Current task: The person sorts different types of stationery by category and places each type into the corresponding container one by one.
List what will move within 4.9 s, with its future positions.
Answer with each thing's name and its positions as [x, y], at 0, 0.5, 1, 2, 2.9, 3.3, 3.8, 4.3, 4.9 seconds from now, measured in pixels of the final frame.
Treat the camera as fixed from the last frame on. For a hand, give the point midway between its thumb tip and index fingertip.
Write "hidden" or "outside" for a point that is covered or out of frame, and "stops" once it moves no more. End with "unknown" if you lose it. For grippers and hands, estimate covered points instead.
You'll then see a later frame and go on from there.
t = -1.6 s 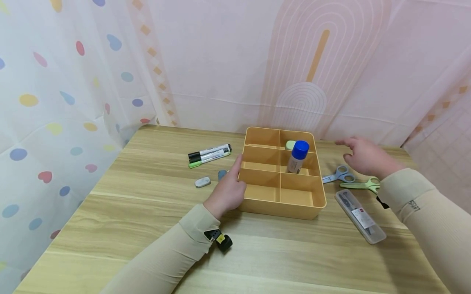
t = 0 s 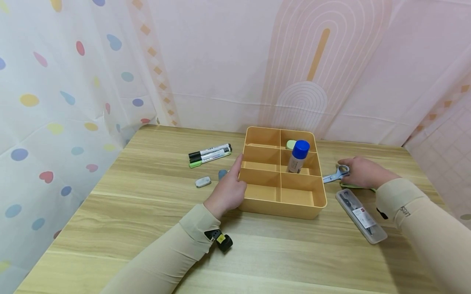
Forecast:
light blue scissors: [337, 176] [337, 175] [337, 176] [336, 175] [335, 175] [336, 175] [339, 172] [342, 169] [349, 166]
right hand: [328, 171] [328, 173] [328, 173] [327, 172] [327, 173] [328, 173] [331, 170] [332, 168] [342, 166]

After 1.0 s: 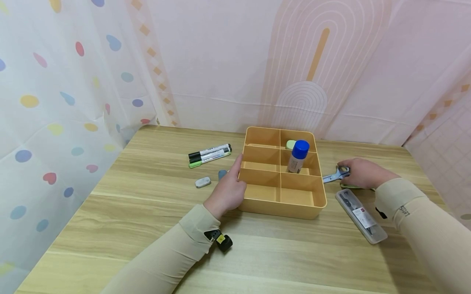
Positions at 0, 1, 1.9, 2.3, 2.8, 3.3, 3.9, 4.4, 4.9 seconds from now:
light blue scissors: [337, 176] [336, 175] [335, 175] [336, 175] [339, 172] [342, 169] [349, 166] [345, 168] [337, 173]
right hand: [328, 173] [327, 172] [327, 173] [328, 173] [331, 170] [332, 168] [342, 166] [338, 168] [332, 172]

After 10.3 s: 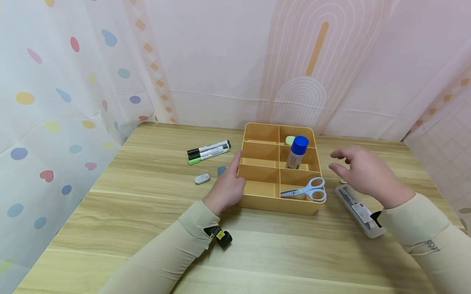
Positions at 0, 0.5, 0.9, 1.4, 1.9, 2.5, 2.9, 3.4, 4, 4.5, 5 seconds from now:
light green scissors: [343, 181] [343, 181] [343, 181] [343, 181] [343, 181] [365, 179] stops
right hand: [318, 161] [339, 155] [354, 156] [361, 163] [360, 171] [363, 177] [363, 178] [363, 179] [363, 180] [364, 180] [362, 183]

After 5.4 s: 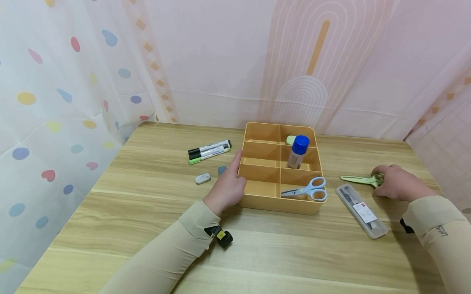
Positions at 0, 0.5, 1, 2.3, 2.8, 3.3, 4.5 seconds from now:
light green scissors: [366, 180] [366, 176] [362, 172] [340, 172] [334, 175] [326, 181] [312, 193]
right hand: [363, 183] [362, 179] [357, 175] [336, 176] [331, 177] [325, 182] [311, 183]

